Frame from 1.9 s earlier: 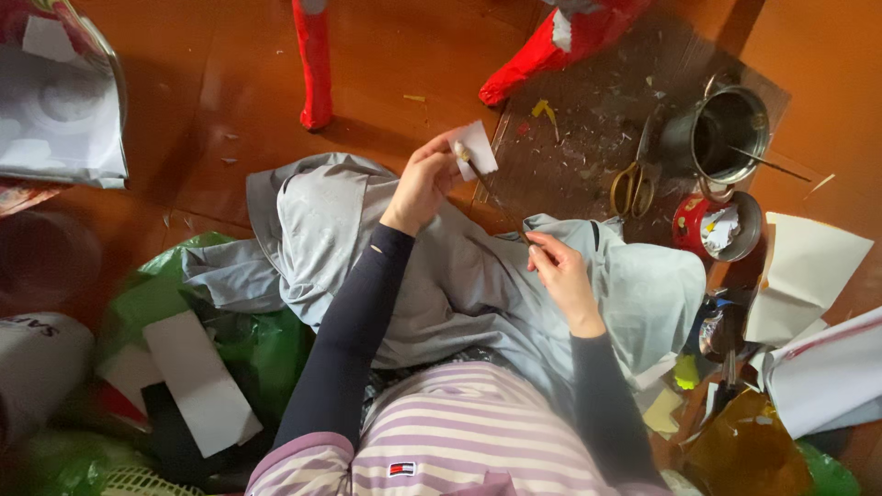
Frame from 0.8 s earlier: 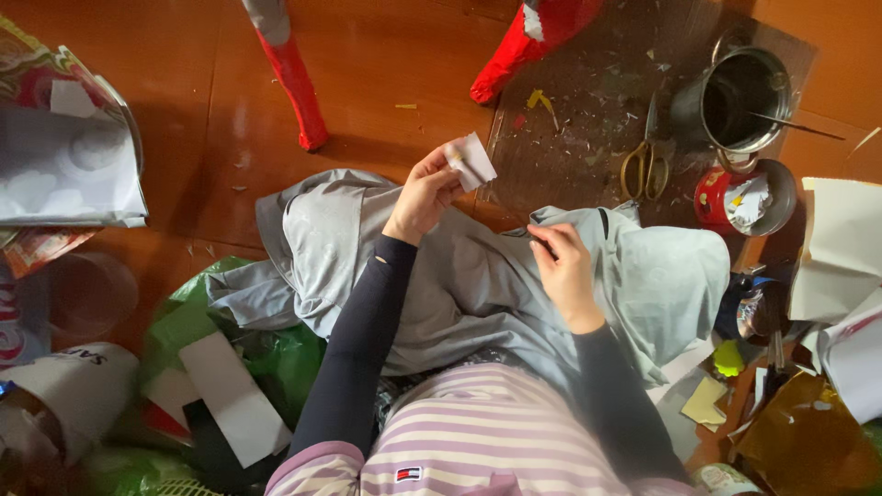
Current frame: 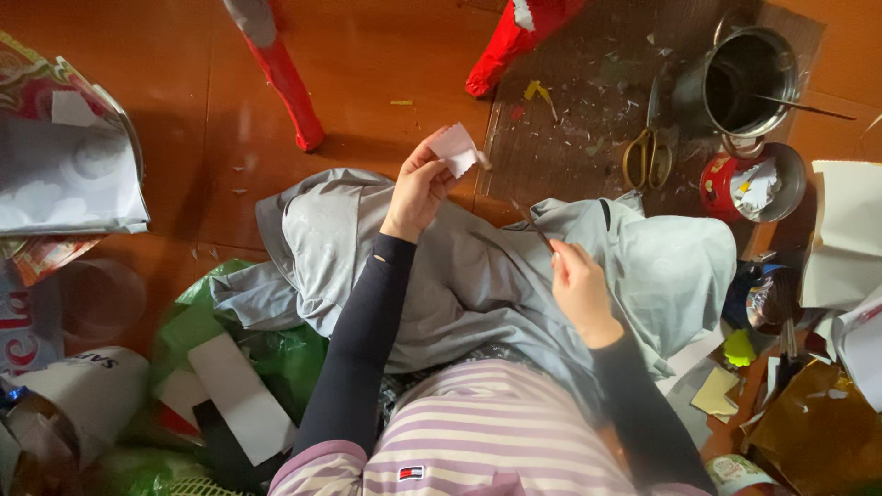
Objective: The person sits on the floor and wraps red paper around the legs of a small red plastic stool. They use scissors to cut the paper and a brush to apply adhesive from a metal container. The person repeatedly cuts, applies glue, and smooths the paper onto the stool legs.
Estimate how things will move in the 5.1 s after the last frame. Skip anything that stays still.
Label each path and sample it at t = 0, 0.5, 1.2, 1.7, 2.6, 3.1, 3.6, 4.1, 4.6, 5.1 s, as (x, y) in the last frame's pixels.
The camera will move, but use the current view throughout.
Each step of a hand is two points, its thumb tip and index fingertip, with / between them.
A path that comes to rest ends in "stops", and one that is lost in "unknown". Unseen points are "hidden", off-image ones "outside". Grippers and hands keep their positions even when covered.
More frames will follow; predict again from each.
small square paper piece, white and red: (455, 149) (457, 148) (469, 161) (465, 160) (471, 153) (471, 156) (468, 159) (462, 160) (460, 171) (465, 171)
thin wooden glue brush: (520, 207) (760, 100) (736, 139) stops
red paper-covered four-legged figure: (521, 25) (521, 25) (521, 25) outside outside outside outside stops
left hand: (443, 160)/(450, 130) (444, 158)/(453, 135) (459, 165)/(465, 151) (458, 161)/(466, 146) (461, 160)/(468, 142) (463, 167)/(472, 149) (463, 165)/(471, 148) (452, 165)/(463, 153) (449, 169)/(458, 161) (455, 170)/(466, 163)
right hand: (559, 253)/(554, 241) (764, 153)/(770, 135) (345, 87)/(344, 54) (290, 50)/(294, 17) outside unknown

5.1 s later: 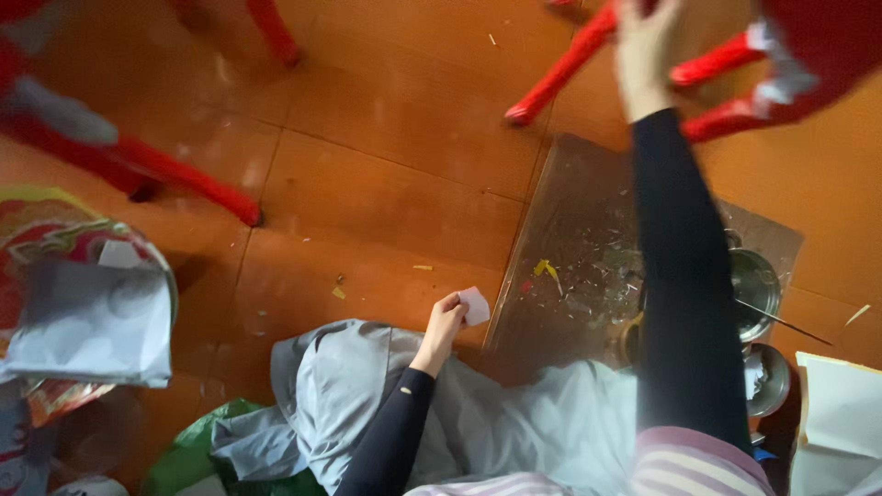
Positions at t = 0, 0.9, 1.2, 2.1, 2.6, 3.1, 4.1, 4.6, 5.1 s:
small square paper piece, white and red: (474, 306) (422, 315) (395, 319) (463, 308) (511, 300) (491, 299) (499, 309) (502, 311) hidden
red paper-covered four-legged figure: (786, 41) (420, 145) (420, 145) (464, 181) (461, 241) (466, 250) (455, 258) (458, 265) (450, 259)
left hand: (465, 304)/(475, 299) (452, 292)/(456, 285) (390, 328)/(389, 317) unknown
right hand: outside (380, 284)/(381, 248) (493, 261)/(491, 258) (490, 312)/(483, 295) (526, 370)/(493, 364) (532, 388)/(496, 383) (515, 307)/(508, 299) (520, 314)/(516, 312) (525, 318)/(521, 309)

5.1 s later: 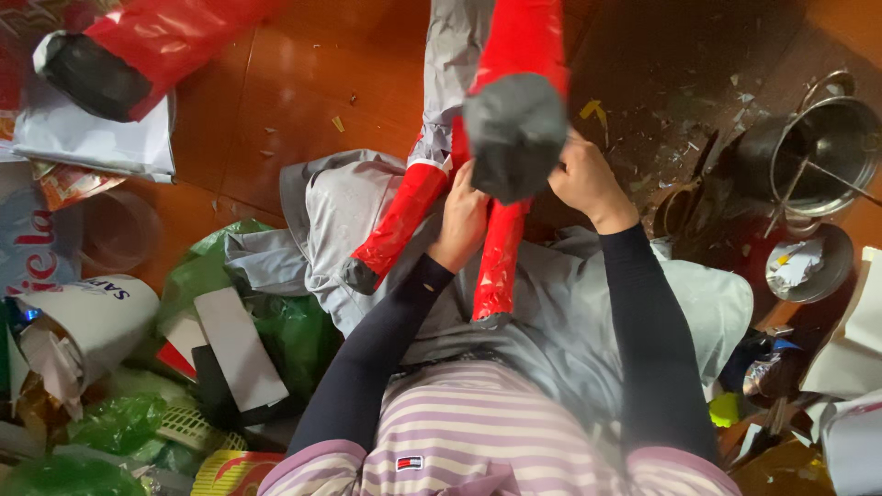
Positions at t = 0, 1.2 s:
red paper-covered four-legged figure: (469, 83) (490, 92)
left hand: (493, 196)/(501, 174) (492, 169)/(497, 136)

